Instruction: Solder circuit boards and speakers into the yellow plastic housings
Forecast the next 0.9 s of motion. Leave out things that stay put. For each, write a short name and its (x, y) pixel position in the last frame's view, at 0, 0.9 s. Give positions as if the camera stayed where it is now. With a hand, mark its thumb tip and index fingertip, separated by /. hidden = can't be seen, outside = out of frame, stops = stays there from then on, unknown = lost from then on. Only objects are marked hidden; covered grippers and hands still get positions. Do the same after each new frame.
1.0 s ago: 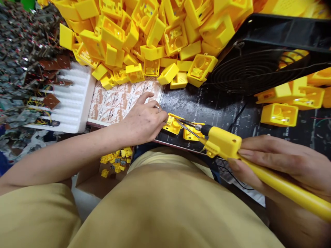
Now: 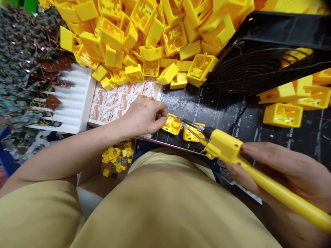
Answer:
yellow soldering gun: (224, 146) (230, 141)

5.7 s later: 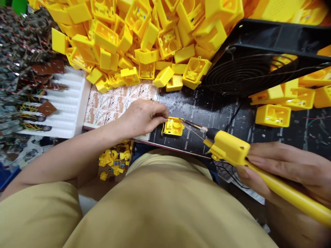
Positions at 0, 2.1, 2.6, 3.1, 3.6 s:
yellow soldering gun: (230, 148) hidden hidden (222, 110) (181, 106)
yellow plastic housing: (163, 77) (163, 77) (155, 96) (147, 114) (143, 120)
yellow plastic housing: (174, 83) (174, 83) (174, 79) (158, 110) (168, 130)
left hand: (165, 119)/(166, 120) (170, 136)/(184, 129) (172, 92)/(177, 77) (155, 121)/(154, 105) (147, 131)/(144, 102)

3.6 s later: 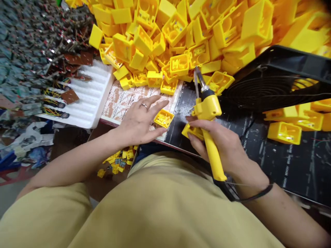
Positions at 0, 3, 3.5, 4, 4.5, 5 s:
yellow soldering gun: (208, 110) hidden (219, 155) (224, 154) (230, 152) (212, 157)
yellow plastic housing: (164, 119) (180, 128) stops
yellow plastic housing: (192, 131) (199, 131) stops
left hand: (165, 130)/(166, 103) (169, 123)/(166, 125) (169, 129)/(167, 131) stops

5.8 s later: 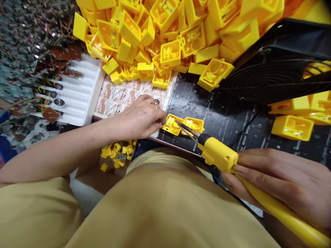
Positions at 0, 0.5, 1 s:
yellow soldering gun: (219, 154) (227, 147) (212, 148)
left hand: (160, 123)/(159, 125) (166, 117)/(168, 118) (169, 116)/(166, 116)
right hand: (221, 168)/(231, 171) (229, 161)/(238, 162) (218, 158)/(224, 163)

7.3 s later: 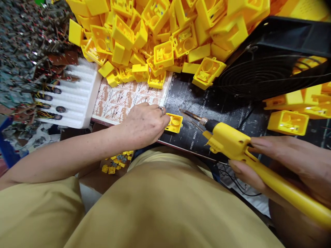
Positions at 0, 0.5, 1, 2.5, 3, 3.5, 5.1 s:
yellow soldering gun: (229, 141) (218, 141) (216, 141) hidden hidden (241, 109) (183, 106)
yellow plastic housing: (140, 73) (140, 73) (140, 73) (140, 73) (148, 96) (156, 117) (160, 124)
yellow plastic housing: (156, 79) (156, 79) (156, 79) (156, 79) (161, 76) (175, 126) (179, 131)
yellow plastic housing: (163, 54) (163, 54) (163, 54) (163, 54) (163, 54) (172, 97) (175, 98)
left hand: (164, 123)/(158, 125) (164, 120)/(162, 121) (161, 118)/(161, 119) (167, 132)/(180, 122) (158, 85)/(160, 66) (154, 121)/(163, 106) (63, 108)/(72, 104)
right hand: (228, 160)/(239, 137) (226, 151)/(236, 139) (221, 157)/(227, 141) unknown

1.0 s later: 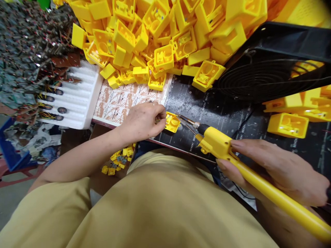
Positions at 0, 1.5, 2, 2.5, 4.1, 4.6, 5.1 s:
yellow soldering gun: (216, 143) hidden hidden (240, 111) (182, 108) (221, 115) (205, 134)
yellow plastic housing: (141, 75) (141, 75) (148, 97) (156, 119) (160, 125) (163, 123) (166, 123)
yellow plastic housing: (157, 81) (157, 81) (161, 78) (175, 127) (179, 132) (184, 129) (184, 129)
yellow plastic housing: (163, 58) (163, 58) (163, 58) (172, 99) (175, 100) stops
small round speaker with wires: hidden hidden hidden hidden (66, 108) (144, 125) hidden
left hand: (161, 120)/(161, 120) (167, 134)/(179, 124) (158, 87)/(160, 68) (154, 123)/(163, 108) (65, 109)/(74, 106) (144, 119)/(147, 119) (157, 116)/(156, 117)

